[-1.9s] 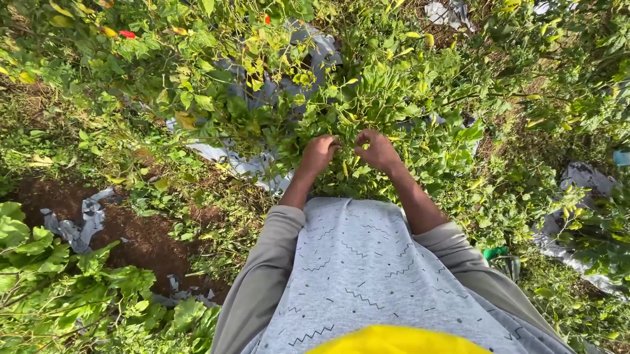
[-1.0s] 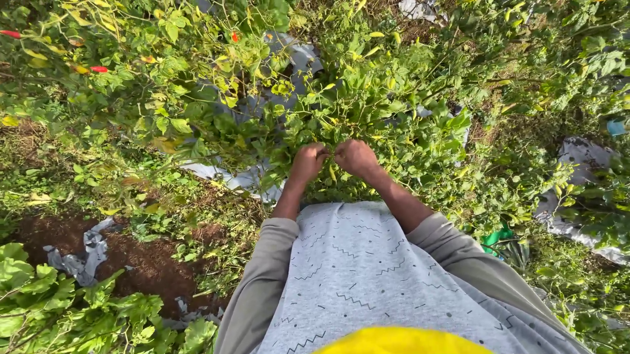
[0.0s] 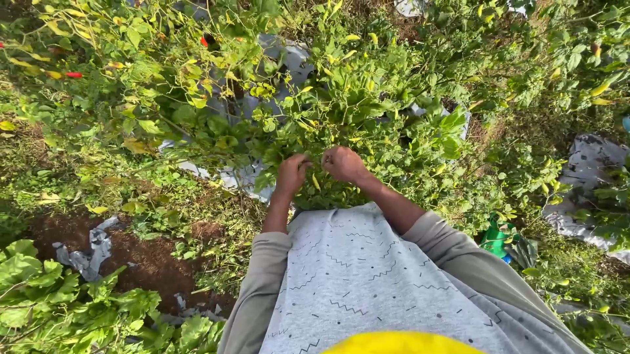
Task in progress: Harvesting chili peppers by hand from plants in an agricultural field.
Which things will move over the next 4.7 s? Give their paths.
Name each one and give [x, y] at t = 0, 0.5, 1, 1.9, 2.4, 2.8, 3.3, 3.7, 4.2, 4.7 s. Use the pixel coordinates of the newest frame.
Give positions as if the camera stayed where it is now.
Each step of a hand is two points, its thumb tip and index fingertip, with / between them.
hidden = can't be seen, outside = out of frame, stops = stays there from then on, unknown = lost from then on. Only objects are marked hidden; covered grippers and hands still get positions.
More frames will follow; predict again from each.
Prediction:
leafy chili plant branch: [315, 165] [316, 170] [317, 176] [308, 180] [300, 175] stops
left hand: [310, 162]/[312, 161] [303, 163]/[302, 164] [296, 170]/[296, 170] [288, 183]/[289, 185] stops
right hand: [327, 167]/[323, 167] [373, 129]/[375, 121] [390, 140]/[390, 132] [353, 126]/[348, 122] [326, 124]/[315, 119] [321, 128]/[314, 127] [323, 135]/[318, 134] [324, 131]/[320, 133] [328, 120]/[326, 119] [310, 129]/[318, 126]

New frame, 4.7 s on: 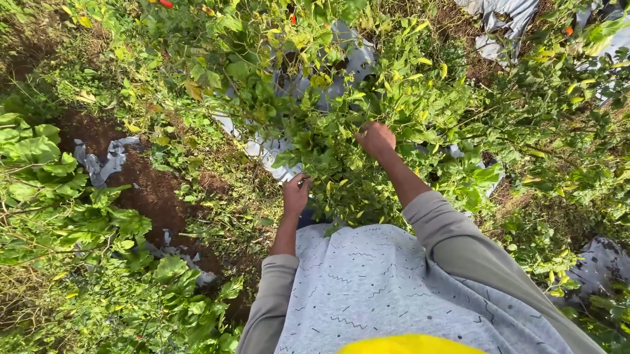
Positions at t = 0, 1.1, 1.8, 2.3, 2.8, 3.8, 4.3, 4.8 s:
leafy chili plant branch: [327, 177] [327, 178] [327, 179] [325, 179] [326, 180] [326, 178] [331, 176] [335, 166]
left hand: [310, 180]/[311, 179] [310, 181]/[312, 182] [311, 183]/[313, 183] [311, 184]/[311, 184] [312, 185]/[312, 184] [310, 183]/[310, 185] [317, 180]/[318, 179] [323, 170]/[323, 166]
right hand: [352, 135]/[361, 135] [367, 130]/[373, 129] [379, 126]/[382, 126] [364, 124]/[365, 120] [369, 125]/[369, 122] [376, 121]/[376, 121] [372, 123]/[373, 120] [370, 126]/[371, 126]

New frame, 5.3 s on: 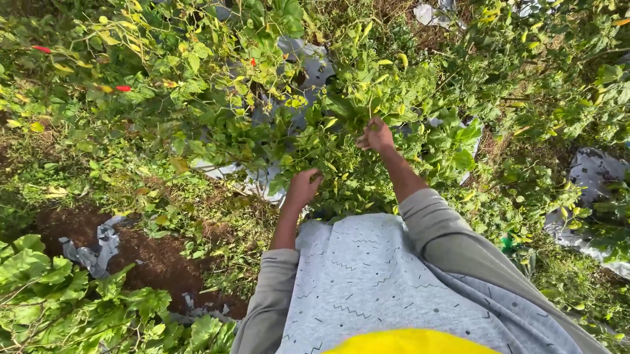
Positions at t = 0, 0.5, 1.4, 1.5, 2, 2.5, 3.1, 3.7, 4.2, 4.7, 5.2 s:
left hand: [323, 181]/[320, 174] [319, 184]/[318, 178] [313, 179]/[312, 170] [314, 179]/[312, 172] [312, 182]/[311, 176] [311, 182]/[311, 177] [310, 184]/[311, 178] [308, 183]/[307, 178] [311, 185]/[311, 180] stops
right hand: [365, 129]/[365, 127] [367, 119]/[369, 120] [311, 122]/[299, 113] [307, 123]/[293, 114] [304, 127]/[293, 123] [302, 127]/[297, 126] [307, 127]/[304, 128] [366, 125]/[365, 122] [378, 153]/[375, 145] [375, 150]/[374, 143] [384, 143]/[385, 138]

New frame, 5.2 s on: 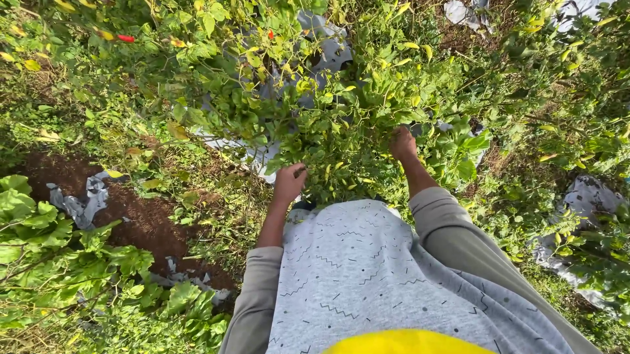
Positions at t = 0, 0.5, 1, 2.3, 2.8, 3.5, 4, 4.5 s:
right hand: [390, 139]/[392, 135] [384, 140]/[386, 134] [399, 137]/[400, 134] [382, 149]/[383, 148] [384, 144]/[380, 146] [376, 149]/[375, 147] [378, 149]/[376, 148] [385, 133]/[387, 130]

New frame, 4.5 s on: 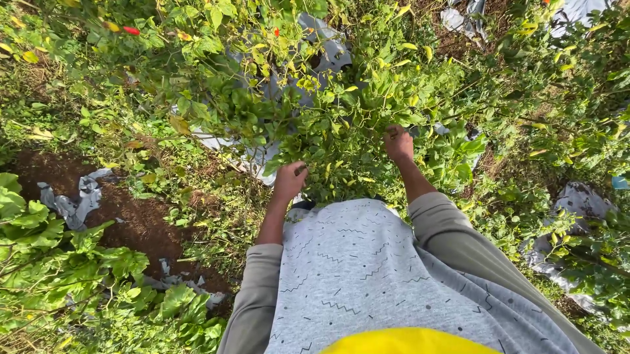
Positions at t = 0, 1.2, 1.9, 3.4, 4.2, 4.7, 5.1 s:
leafy chili plant branch: [328, 165] [328, 173] [328, 173] [321, 216] [318, 214] [316, 211] [314, 209]
left hand: [307, 174]/[307, 167] [302, 172]/[303, 160] [302, 181]/[304, 181] [310, 241]/[315, 237] [310, 244]/[312, 238] [308, 242]/[310, 235] [306, 237]/[306, 233]
right hand: [383, 135]/[385, 132] [397, 151]/[396, 148] [369, 168]/[364, 164] [345, 244]/[344, 239] [342, 213]/[345, 211] [341, 209]/[343, 207] [336, 223]/[336, 221]

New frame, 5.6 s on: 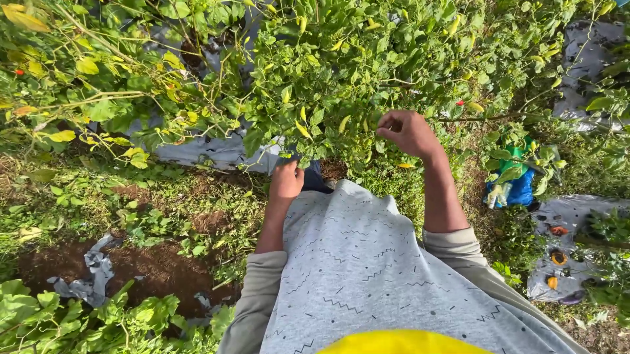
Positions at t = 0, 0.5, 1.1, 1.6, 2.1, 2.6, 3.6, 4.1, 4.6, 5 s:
right hand: [382, 134]/[380, 130] [376, 143]/[375, 140] [368, 149]/[370, 146] [374, 152]/[373, 146] [376, 149]/[370, 144] [361, 147]/[367, 144] [363, 148]/[369, 150] [370, 152]/[372, 153] [370, 154]/[366, 151] [361, 143]/[359, 140]

